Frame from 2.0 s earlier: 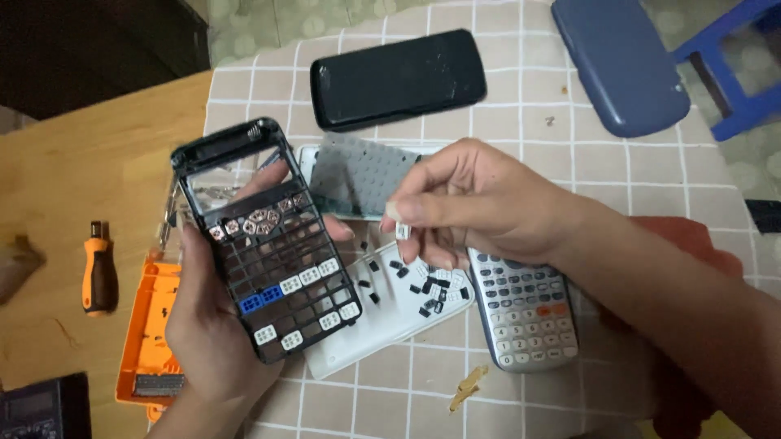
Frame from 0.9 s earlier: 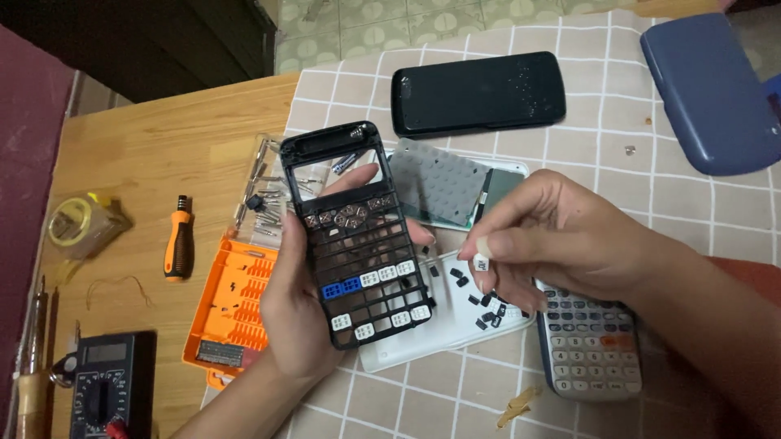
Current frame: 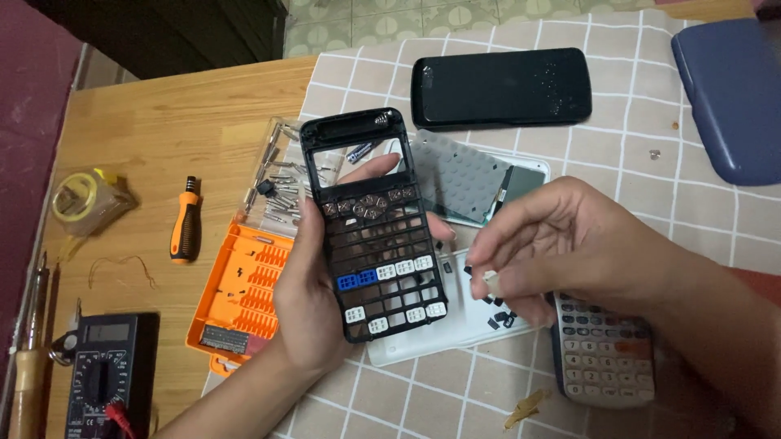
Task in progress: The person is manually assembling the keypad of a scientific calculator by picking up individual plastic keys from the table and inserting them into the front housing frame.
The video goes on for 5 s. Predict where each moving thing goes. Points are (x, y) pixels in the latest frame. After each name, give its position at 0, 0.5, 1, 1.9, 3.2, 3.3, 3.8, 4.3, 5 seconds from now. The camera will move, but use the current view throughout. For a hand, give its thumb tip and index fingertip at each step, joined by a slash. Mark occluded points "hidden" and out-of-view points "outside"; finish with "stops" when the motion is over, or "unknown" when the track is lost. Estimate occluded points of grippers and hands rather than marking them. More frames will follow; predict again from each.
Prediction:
black calculator front housing: (373, 224) (379, 231) (380, 230) (376, 227) (303, 182) (300, 179) (313, 186) (318, 190) (347, 208)
white exponent key: (491, 279) hidden hidden hidden (340, 271) (339, 265) (350, 273) (354, 279) (375, 299)
white number 2 key: hidden hidden hidden hidden hidden hidden hidden (477, 287) (519, 256)
left hand: (307, 197)/(395, 160) (308, 200)/(402, 170) (312, 194)/(403, 169) (308, 193)/(392, 165) (227, 167)/(321, 122) (221, 162)/(315, 117) (239, 168)/(329, 121) (242, 172)/(335, 124) (277, 183)/(366, 143)
right hand: (494, 288)/(472, 272) (442, 362)/(402, 331) (407, 343)/(385, 315) (411, 360)/(410, 322) (504, 278)/(509, 268) (520, 302)/(503, 292) (506, 297)/(493, 287) (483, 306)/(473, 291) (530, 249)/(496, 251)

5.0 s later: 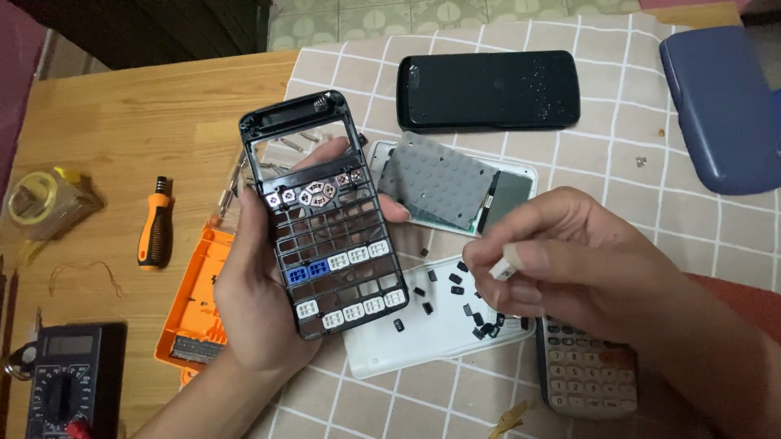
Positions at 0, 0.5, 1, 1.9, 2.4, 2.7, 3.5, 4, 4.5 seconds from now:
black calculator front housing: (323, 215) (330, 219) (338, 221) (344, 225) (361, 237) (362, 237) (319, 206) (330, 213) (334, 214)
white exponent key: (353, 312) (358, 317) (366, 322) (369, 324) (383, 334) (384, 336) (353, 302) (361, 308) (363, 309)
white number 2 key: (503, 268) (513, 268) (516, 232) (483, 253) (394, 314) (395, 314) (366, 278) (376, 285) (378, 285)
left hand: (245, 188)/(344, 145) (253, 189)/(352, 147) (273, 193)/(367, 151) (270, 193)/(369, 158) (287, 202)/(385, 171) (288, 202)/(386, 172) (237, 183)/(340, 139) (255, 186)/(352, 144) (258, 184)/(356, 145)
right hand: (514, 262)/(479, 262) (519, 256)/(498, 271) (521, 219)/(505, 229) (486, 243)/(481, 255) (422, 344)/(413, 322) (404, 326)/(412, 320) (508, 309)/(490, 292) (492, 315)/(486, 304) (499, 291)/(504, 272)

